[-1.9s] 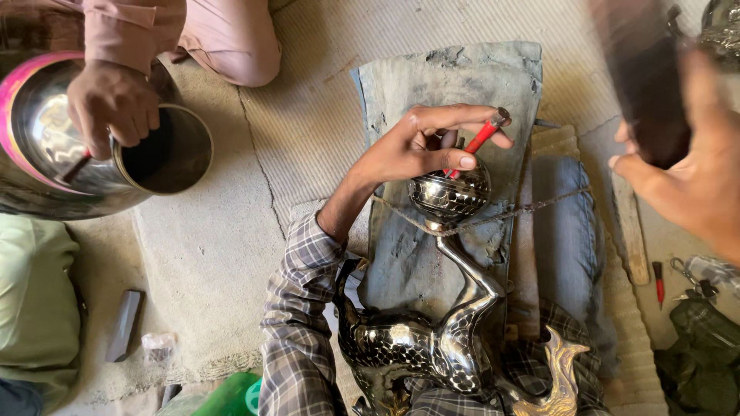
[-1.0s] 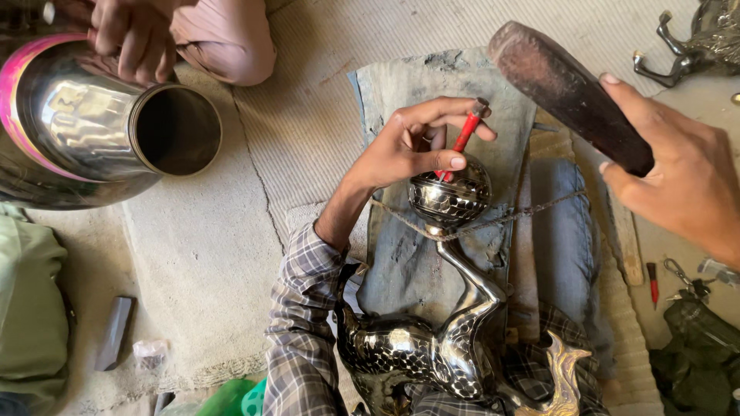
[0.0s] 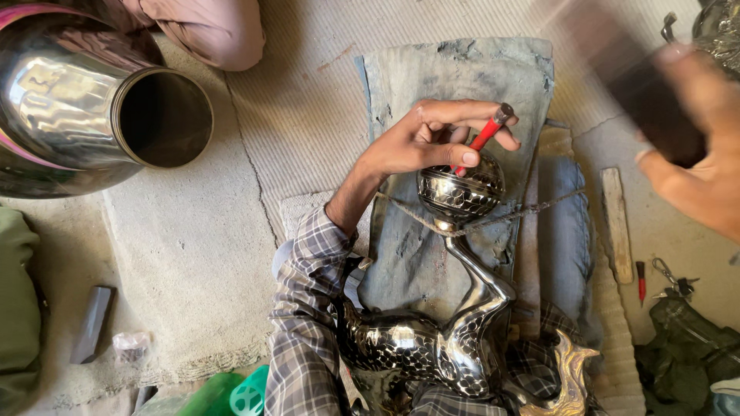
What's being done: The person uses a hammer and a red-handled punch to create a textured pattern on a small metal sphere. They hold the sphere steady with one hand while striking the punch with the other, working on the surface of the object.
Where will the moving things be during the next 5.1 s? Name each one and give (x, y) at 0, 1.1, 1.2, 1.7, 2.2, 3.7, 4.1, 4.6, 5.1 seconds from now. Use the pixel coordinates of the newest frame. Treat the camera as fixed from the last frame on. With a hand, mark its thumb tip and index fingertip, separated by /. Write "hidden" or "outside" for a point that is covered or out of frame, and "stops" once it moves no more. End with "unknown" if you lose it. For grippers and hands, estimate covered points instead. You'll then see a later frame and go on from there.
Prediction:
dark wooden mallet stick: (630, 81) (640, 48) (722, 37) (599, 56) (588, 63) (642, 75) (648, 221) (627, 218) (655, 223)
red punch with short metal head: (484, 136) (473, 129) (474, 126) (474, 127) (468, 120) (377, 86) (266, 274) (323, 358) hidden
left hand: (475, 163)/(498, 117) (475, 157)/(489, 98) (474, 155)/(490, 97) (474, 153)/(492, 100) (469, 150)/(490, 97) (390, 102)/(386, 55) (274, 274)/(264, 249) (337, 340)/(324, 336) (335, 370)/(323, 369)
right hand: (640, 156)/(647, 68) (681, 115)/(664, 41) (673, 119)/(657, 38) (654, 129)/(625, 33) (667, 115)/(629, 32) (628, 143)/(676, 60) (570, 219)/(632, 194) (573, 215)/(645, 175) (596, 222)/(675, 185)

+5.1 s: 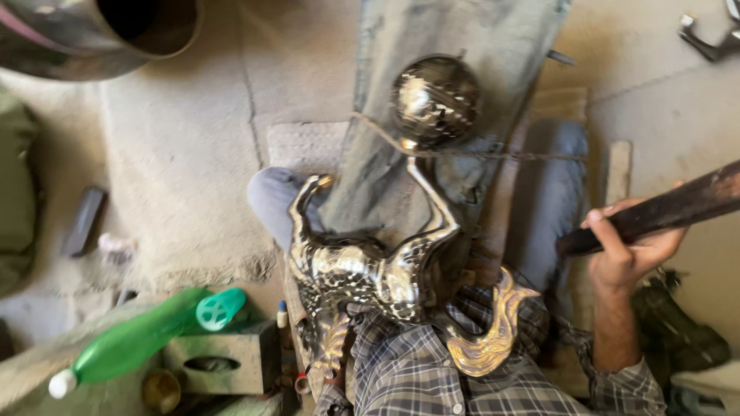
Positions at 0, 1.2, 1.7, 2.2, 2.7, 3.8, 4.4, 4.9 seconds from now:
dark wooden mallet stick: (661, 210) (683, 226) (675, 230) (652, 228) (652, 225) (659, 237) (608, 161) (643, 164)
red punch with long metal head: hidden (616, 223) (537, 168) (467, 67) (520, 116) (520, 124) stops
left hand: (311, 314)/(299, 311) (335, 189)/(340, 176) (527, 191)/(573, 143) (480, 100)/(481, 33) (500, 124)/(545, 93) (504, 123)/(551, 111) (504, 125)/(548, 114) (499, 135)/(549, 118)
right hand: (598, 202)/(692, 172) (622, 224)/(651, 213) (583, 214)/(644, 203) (581, 210)/(607, 214) (575, 221)/(626, 211) (605, 230)/(726, 235) (584, 209)/(659, 192) (578, 205)/(662, 181)

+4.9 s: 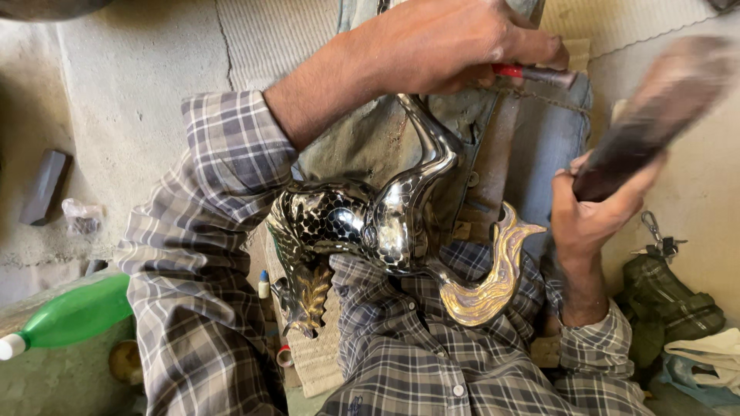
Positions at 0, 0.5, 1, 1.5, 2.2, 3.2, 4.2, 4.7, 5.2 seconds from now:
dark wooden mallet stick: (647, 121) (664, 131) (608, 115) (686, 119) (611, 110) (667, 110) (718, 99) (643, 113) outside
left hand: (499, 83)/(554, 58) (500, 66)/(557, 45) (495, 75)/(551, 50) (499, 69)/(559, 53) (501, 83)/(563, 53) (490, 85)/(558, 51) (483, 92)/(549, 53) stops
right hand: (577, 169)/(669, 136) (588, 172)/(690, 142) (594, 168)/(680, 136) (600, 165)/(696, 130) (605, 160)/(692, 113) (629, 151)/(709, 102) (641, 144)/(703, 106) (653, 145)/(728, 93) (661, 142)/outside

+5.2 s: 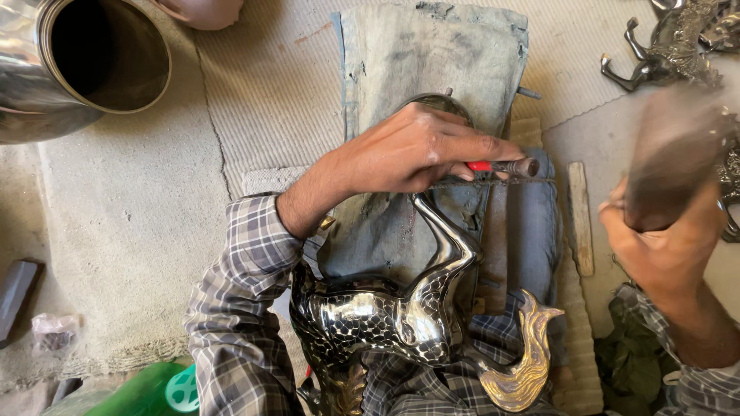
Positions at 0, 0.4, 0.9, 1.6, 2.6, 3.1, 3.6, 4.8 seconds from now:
dark wooden mallet stick: (671, 159) (699, 151) (602, 174) (698, 140) (678, 150) outside (665, 160) outside
left hand: (460, 167)/(516, 144) (473, 171)/(518, 147) (473, 177)/(518, 151) (478, 179)/(519, 149) (485, 178)/(520, 152) (487, 178)/(525, 150) (489, 180)/(524, 146) (477, 176)/(501, 142)
right hand: (610, 198)/(660, 157) (621, 197)/(692, 147) (635, 200)/(668, 151) (656, 198)/(674, 157) (699, 188)/(690, 170) (706, 181)/(710, 175) (711, 170)/(703, 165) (736, 150)/outside

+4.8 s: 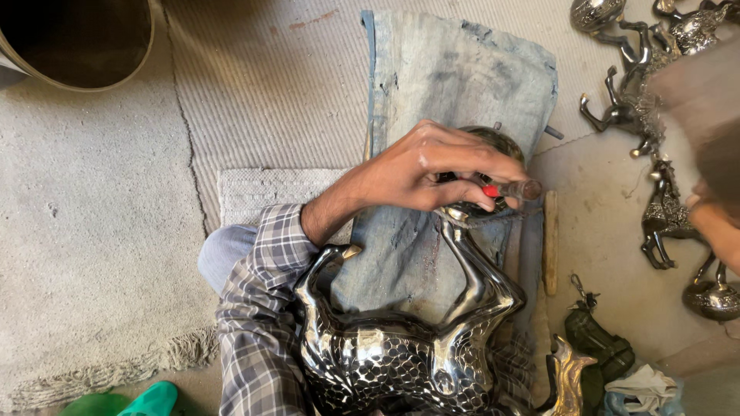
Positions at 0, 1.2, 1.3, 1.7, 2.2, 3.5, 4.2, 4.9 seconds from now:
dark wooden mallet stick: (708, 121) (595, 164) (652, 96) (605, 133) (596, 141) (574, 145) (587, 91) (566, 122)
red punch with long metal head: (503, 190) (477, 185) (475, 184) (473, 179) (469, 180) (457, 183) (454, 173) (442, 173)
left hand: (486, 205)/(518, 176) (461, 201)/(482, 177) (462, 197)/(482, 172) (462, 200)/(480, 176) (462, 199)/(480, 178) (454, 195)/(468, 181) (451, 192)/(461, 181) (448, 193)/(455, 183)
right hand: (673, 197)/(674, 196) (647, 161)/(654, 176) (644, 160)/(652, 176) (638, 149)/(651, 173) (638, 133)/(652, 167) (616, 107)/(634, 152) (608, 98)/(616, 125) (600, 106)/(614, 120)

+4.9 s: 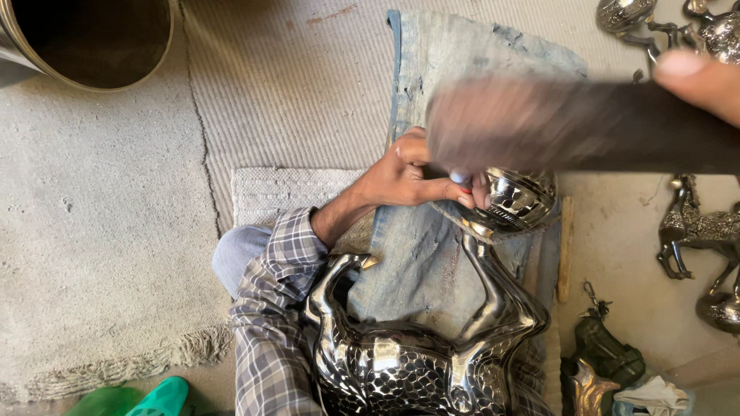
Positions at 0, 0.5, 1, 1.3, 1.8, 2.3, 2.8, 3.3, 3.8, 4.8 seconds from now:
dark wooden mallet stick: (590, 127) (572, 153) (592, 252) (550, 254) (505, 224) (534, 213) (486, 196) (512, 182) (490, 196) (495, 190)
red punch with long metal head: (460, 179) (435, 148) (408, 113) (490, 157) (448, 175) (450, 177) (450, 180) (456, 179) (460, 180) (468, 178)
left hand: (465, 200)/(474, 190) (455, 192)/(460, 172) (412, 140)/(422, 112) (463, 177)/(507, 136) (418, 171)/(475, 150) (414, 170)/(479, 148) (416, 176)/(477, 155) (423, 180)/(486, 153) (429, 182)/(488, 154) (433, 182)/(500, 154)
right hand: (628, 113)/(642, 127) (622, 143)/(632, 148) (529, 254)/(551, 248) (483, 266)/(499, 262) (467, 259)/(485, 253) (492, 244)/(537, 209) (485, 238)/(523, 194) (480, 232)/(515, 191) (482, 235)/(516, 189) (489, 230)/(527, 184)

